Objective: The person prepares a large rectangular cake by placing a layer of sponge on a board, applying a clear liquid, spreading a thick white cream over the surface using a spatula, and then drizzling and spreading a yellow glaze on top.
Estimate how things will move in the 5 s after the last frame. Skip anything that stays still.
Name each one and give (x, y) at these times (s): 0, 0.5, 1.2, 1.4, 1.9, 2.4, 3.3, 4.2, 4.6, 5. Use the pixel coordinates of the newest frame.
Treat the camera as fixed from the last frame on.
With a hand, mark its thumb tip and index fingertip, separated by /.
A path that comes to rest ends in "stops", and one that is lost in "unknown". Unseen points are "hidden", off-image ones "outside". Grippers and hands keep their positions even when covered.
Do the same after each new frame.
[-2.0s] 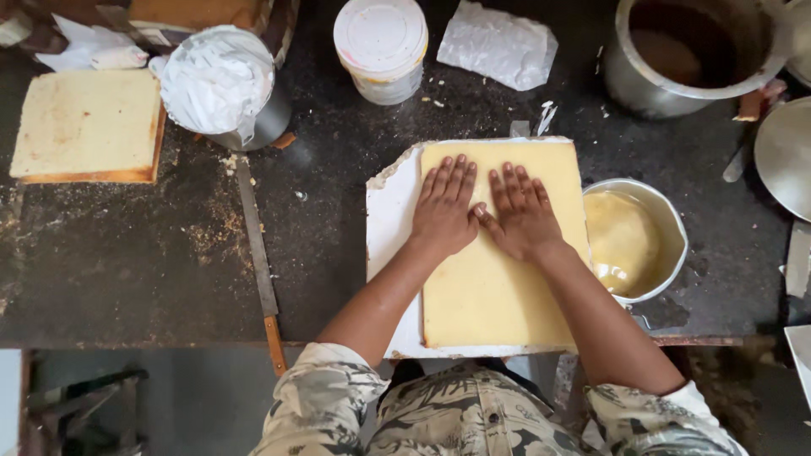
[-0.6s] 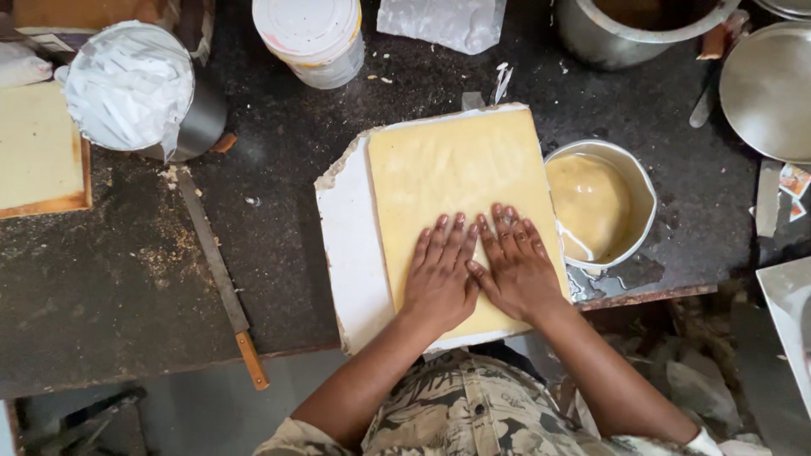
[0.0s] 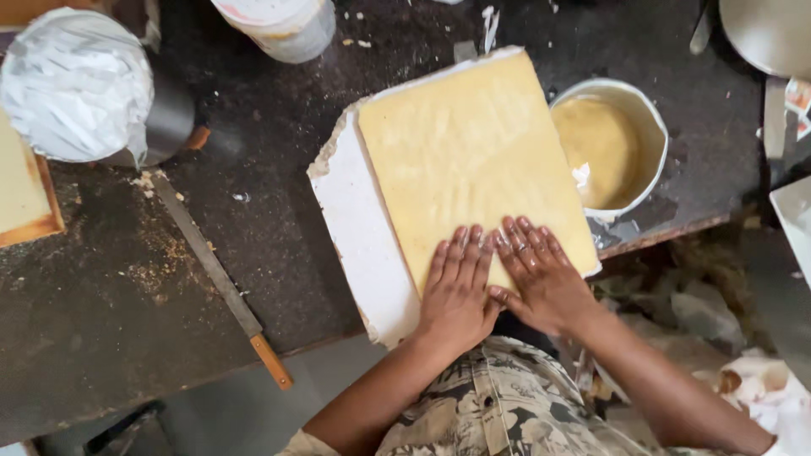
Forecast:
steel pot of white cream: (91, 89) (91, 89) (91, 89) (91, 89) (91, 89) (91, 85) (112, 146) (265, 45) (296, 165) (303, 185)
metal icing spatula: (137, 146) hidden hidden hidden (125, 105) (131, 112) (368, 171) (559, 167) (487, 112) (452, 131)
long serrated knife with wooden handle: (219, 279) (219, 279) (219, 279) (216, 266) (99, 321) (88, 306) stops
left hand: (496, 292)/(485, 239) (493, 285)/(464, 237) (322, 319)/(277, 325) (287, 330)/(258, 340) (93, 368)/(64, 370) (81, 119)/(82, 120) (94, 139)/(103, 173) (172, 33)/(160, 61) (237, 113)/(250, 135) (261, 141)/(277, 171)
right hand: (493, 286)/(499, 232) (541, 254)/(557, 198) (508, 242)/(502, 192) (415, 293)/(388, 234) (162, 158)/(167, 131) (165, 135)/(151, 102) (396, 189)/(373, 169) (605, 234)/(590, 197) (539, 147)/(506, 103) (495, 152)/(466, 124)

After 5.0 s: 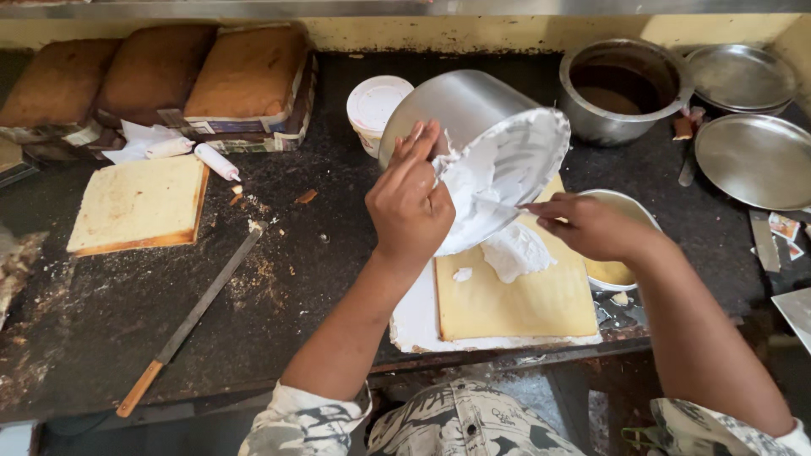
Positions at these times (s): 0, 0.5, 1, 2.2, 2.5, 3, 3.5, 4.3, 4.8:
rectangular sponge cake on white board: (497, 276) (497, 276) (497, 276) (513, 263) (514, 264) (511, 260) (511, 264) (521, 257) (519, 247)
steel pot of white cream: (475, 158) (430, 154) (333, 155) (335, 167) stops
metal icing spatula: (513, 209) (534, 260) (579, 285) (580, 266) (573, 280) (585, 289) (620, 269) (593, 282) (612, 245)
left hand: (426, 171)/(431, 186) (373, 151)/(376, 151) (286, 178)/(290, 173) (462, 348)/(459, 340) (479, 355)/(477, 353) (439, 356)/(450, 344) (460, 362)/(460, 358) (456, 344)/(456, 351) (440, 326)/(449, 325)
right hand: (542, 224)/(523, 206) (555, 296)/(543, 288) (611, 330)/(604, 304) (627, 287)/(608, 269) (628, 295)/(610, 285) (639, 296)/(630, 285) (664, 315)/(666, 307) (638, 304)/(631, 288) (644, 289)/(639, 272)

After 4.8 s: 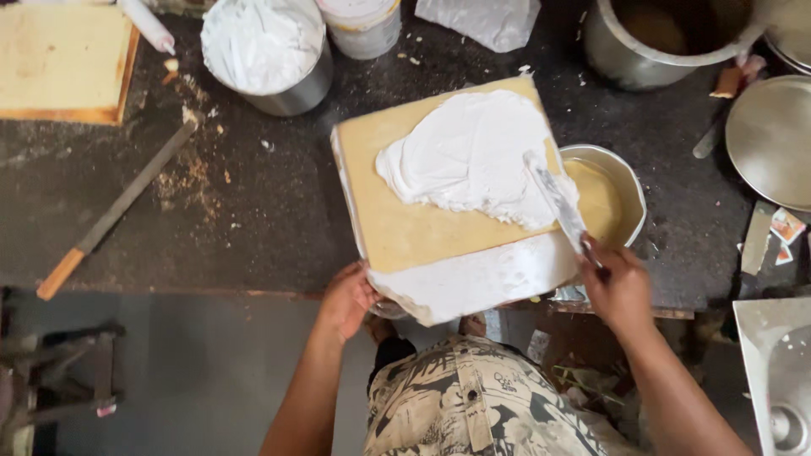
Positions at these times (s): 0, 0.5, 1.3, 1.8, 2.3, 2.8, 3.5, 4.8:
rectangular sponge cake on white board: (459, 196) (458, 198) (460, 188) (457, 183) (436, 183) (434, 189) (432, 188) (427, 207)
metal icing spatula: (561, 209) (501, 224) (488, 225) (506, 253) (523, 232) (464, 289) (532, 262) (482, 244)
left hand: (364, 265)/(376, 263) (408, 294)/(415, 293) (432, 295)/(438, 299) (381, 278)/(398, 280) (420, 307)/(428, 306) (440, 315)/(448, 319) (392, 288)/(397, 282) (391, 316)/(399, 310)
right hand: (578, 262)/(580, 244) (529, 266)/(531, 254) (512, 274)/(510, 260) (534, 309)/(538, 281) (534, 299)/(538, 283) (509, 315)/(505, 301) (553, 321)/(559, 294) (518, 286)/(517, 277)

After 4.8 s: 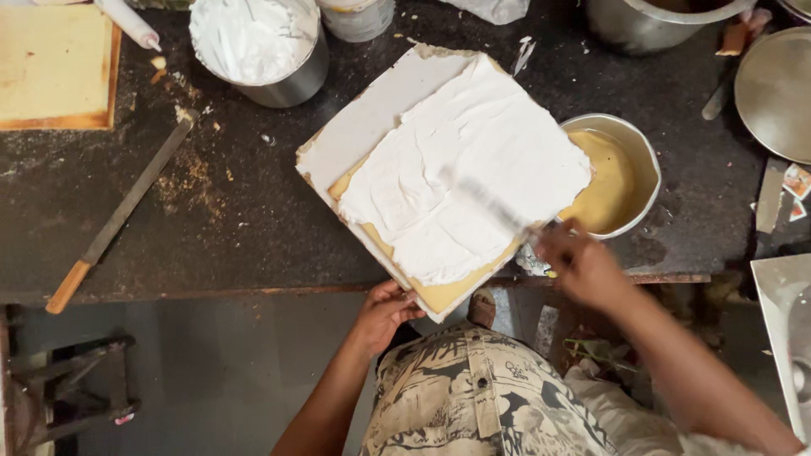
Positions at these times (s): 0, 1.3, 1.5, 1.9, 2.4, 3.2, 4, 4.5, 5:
rectangular sponge cake on white board: (446, 177) (432, 179) (435, 182) (443, 193) (449, 189) (455, 183) (462, 175) stops
metal icing spatula: (503, 213) (535, 209) (555, 208) (570, 232) (506, 244) (604, 202) (576, 181) (559, 168) (564, 152)
left hand: (413, 293)/(421, 287) (467, 308)/(475, 310) (446, 300)/(456, 302) (358, 286)/(399, 293) (409, 299)/(423, 298) (383, 271)/(401, 270) (379, 257)/(388, 251) stops
right hand: (544, 254)/(541, 244) (564, 266)/(554, 242) (585, 268)/(589, 240) (592, 291)/(597, 266) (552, 283)/(551, 270) (616, 263)/(619, 244) (589, 240)/(594, 216) (562, 230)/(562, 214) (574, 203)/(581, 180)

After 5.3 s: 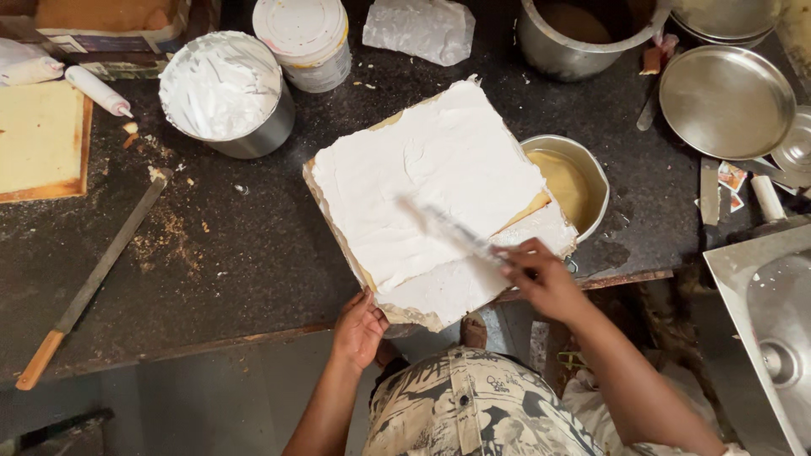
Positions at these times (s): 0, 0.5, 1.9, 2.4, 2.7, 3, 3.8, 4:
rectangular sponge cake on white board: (437, 203) (435, 201) (445, 192) (439, 190) (440, 193) (421, 191) (417, 195) (413, 194)
metal icing spatula: (471, 239) (507, 223) (454, 244) (431, 286) (504, 234) (521, 244) (518, 233) (523, 255)
left hand: (367, 293)/(375, 289) (369, 292)/(376, 292) (397, 307)/(408, 307) (425, 313)/(432, 315) (401, 309)/(414, 308) (362, 311)/(379, 316) (442, 328)/(448, 327) (373, 303)/(396, 305)
right hand: (509, 275)/(500, 255) (537, 268)/(536, 248) (487, 288)/(480, 272) (478, 313)/(466, 292) (535, 283)/(537, 258) (547, 297)/(549, 271) (538, 282)/(542, 256) (548, 309)/(552, 283)

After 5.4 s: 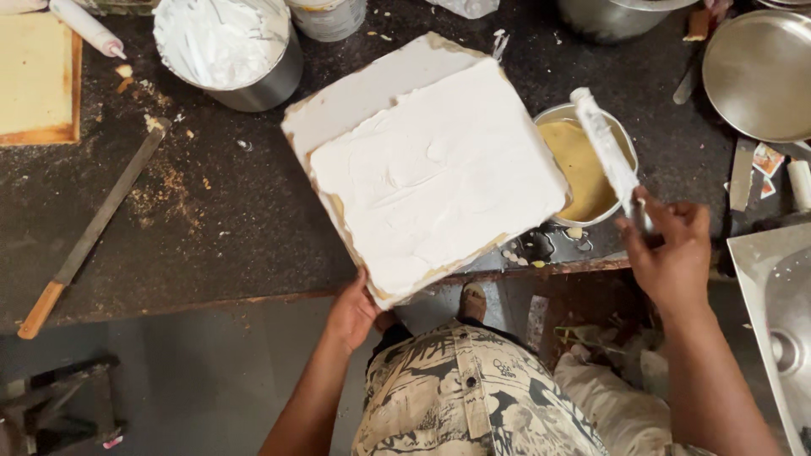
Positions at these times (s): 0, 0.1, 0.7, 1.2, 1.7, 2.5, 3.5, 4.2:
rectangular sponge cake on white board: (427, 167) (429, 164) (446, 163) (446, 151) stops
metal icing spatula: (612, 158) (585, 170) (409, 272) (519, 167) (345, 215) (369, 169) (437, 212) (425, 171)
left hand: (363, 270)/(384, 266) (352, 263)/(371, 256) (353, 263)/(369, 260) (465, 292)/(466, 310) (353, 304)/(364, 320) (354, 257)/(362, 276) (351, 267)/(358, 259) (393, 269)/(405, 267)
right hand: (618, 226)/(637, 195) (605, 231)/(619, 199) (466, 290)/(458, 280) (488, 223)/(486, 216) (466, 173)/(455, 151) (467, 179)/(491, 134) (465, 268)/(468, 250) (452, 228)/(453, 212)

